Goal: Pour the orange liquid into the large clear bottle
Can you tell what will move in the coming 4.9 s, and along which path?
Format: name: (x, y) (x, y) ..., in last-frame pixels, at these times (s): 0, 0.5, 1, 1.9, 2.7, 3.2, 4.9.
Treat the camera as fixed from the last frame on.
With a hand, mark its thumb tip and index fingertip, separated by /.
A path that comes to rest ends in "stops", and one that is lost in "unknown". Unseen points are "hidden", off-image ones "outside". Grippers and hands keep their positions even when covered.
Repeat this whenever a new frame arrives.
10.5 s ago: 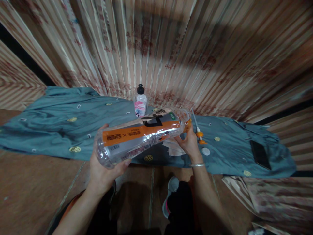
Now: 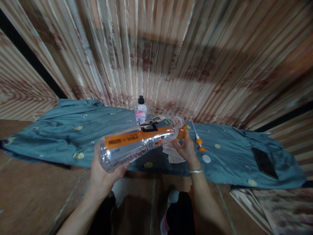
left hand: (129, 159)/(112, 139) (131, 159)/(114, 138) (131, 160)/(112, 139) (129, 161)/(112, 137) (132, 161)/(114, 137) (130, 158)/(112, 136) (129, 161)/(114, 149)

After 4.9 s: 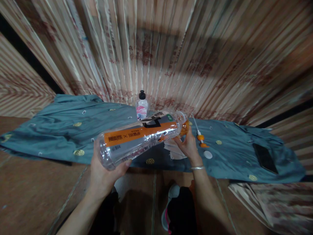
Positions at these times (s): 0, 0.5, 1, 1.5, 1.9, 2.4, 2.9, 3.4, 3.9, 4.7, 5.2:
left hand: (131, 158)/(115, 146) (129, 157)/(114, 148) (129, 158)/(113, 146) (130, 158)/(113, 143) (129, 157)/(113, 139) (128, 156)/(113, 137) (128, 157)/(112, 137) (128, 157)/(112, 137) (129, 157)/(112, 137) (127, 160)/(109, 140) (129, 157)/(111, 138)

